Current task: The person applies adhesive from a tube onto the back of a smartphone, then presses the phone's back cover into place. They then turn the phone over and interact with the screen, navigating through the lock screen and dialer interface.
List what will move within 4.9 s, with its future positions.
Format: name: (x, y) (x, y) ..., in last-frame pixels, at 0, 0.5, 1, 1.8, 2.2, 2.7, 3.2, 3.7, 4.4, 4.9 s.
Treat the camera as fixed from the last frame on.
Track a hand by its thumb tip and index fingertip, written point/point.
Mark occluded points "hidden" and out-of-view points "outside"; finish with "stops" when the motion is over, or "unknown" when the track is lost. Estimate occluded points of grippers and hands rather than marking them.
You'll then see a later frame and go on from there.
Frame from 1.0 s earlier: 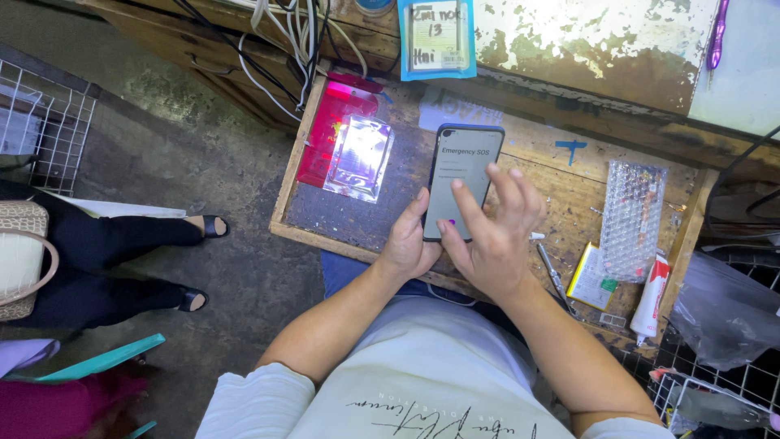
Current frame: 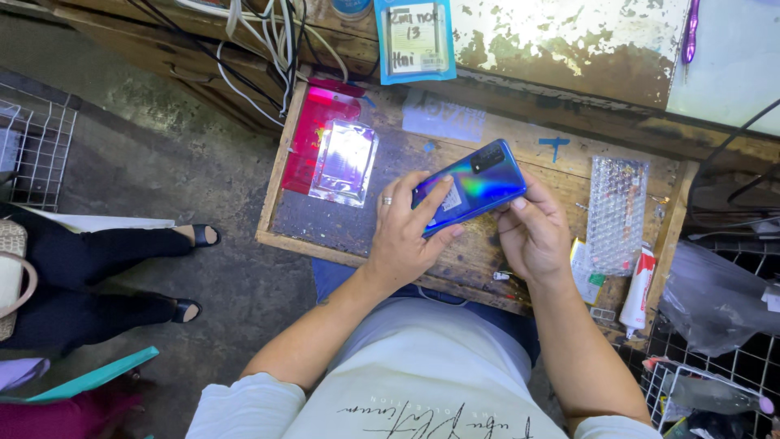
blue smartphone: (469, 187) (459, 203) (457, 209) (455, 233) (456, 252) (439, 266) (435, 269) (430, 268) (447, 252) (405, 210)
left hand: (460, 232)/(446, 180) (434, 226)/(438, 186) (420, 219)/(438, 207) (455, 265)/(433, 199) (447, 282)/(464, 237) (420, 239)/(464, 266) (410, 236)/(454, 270) (412, 233)/(438, 283) (433, 295)/(438, 224) (405, 233)/(404, 185)
right hand: (517, 200)/(505, 163) (510, 213)/(505, 187) (496, 221)/(496, 199) (483, 273)/(493, 224) (495, 233)/(500, 201) (492, 231)/(482, 212) (493, 243)/(479, 229) (480, 243)/(472, 235) (517, 196)/(515, 193) (459, 303)/(458, 287)

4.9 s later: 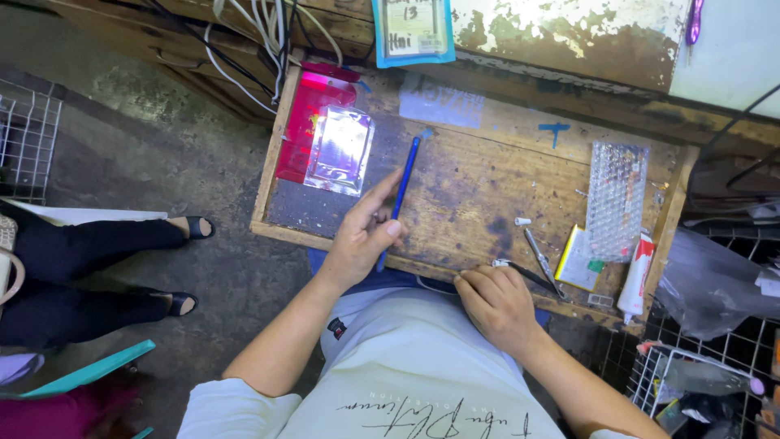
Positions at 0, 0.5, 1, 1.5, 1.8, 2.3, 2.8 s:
blue smartphone: (399, 201) (405, 206) (434, 209) (439, 204) (440, 204) (430, 201) (389, 193)
small white pin tool: (523, 221) (523, 221) (489, 199) (478, 203) (479, 204) hidden hidden
left hand: (398, 224)/(396, 174) (406, 225)/(409, 174) (440, 247)/(432, 183) (449, 250)/(435, 181) (451, 249)/(435, 182) (445, 243)/(434, 189) (372, 192)/(393, 187)
right hand: (454, 293)/(454, 278) (547, 240)/(553, 224) (485, 211)/(485, 194) (471, 210)/(473, 192) (470, 210)/(471, 194) (461, 205)/(460, 196) (534, 195)/(538, 184)

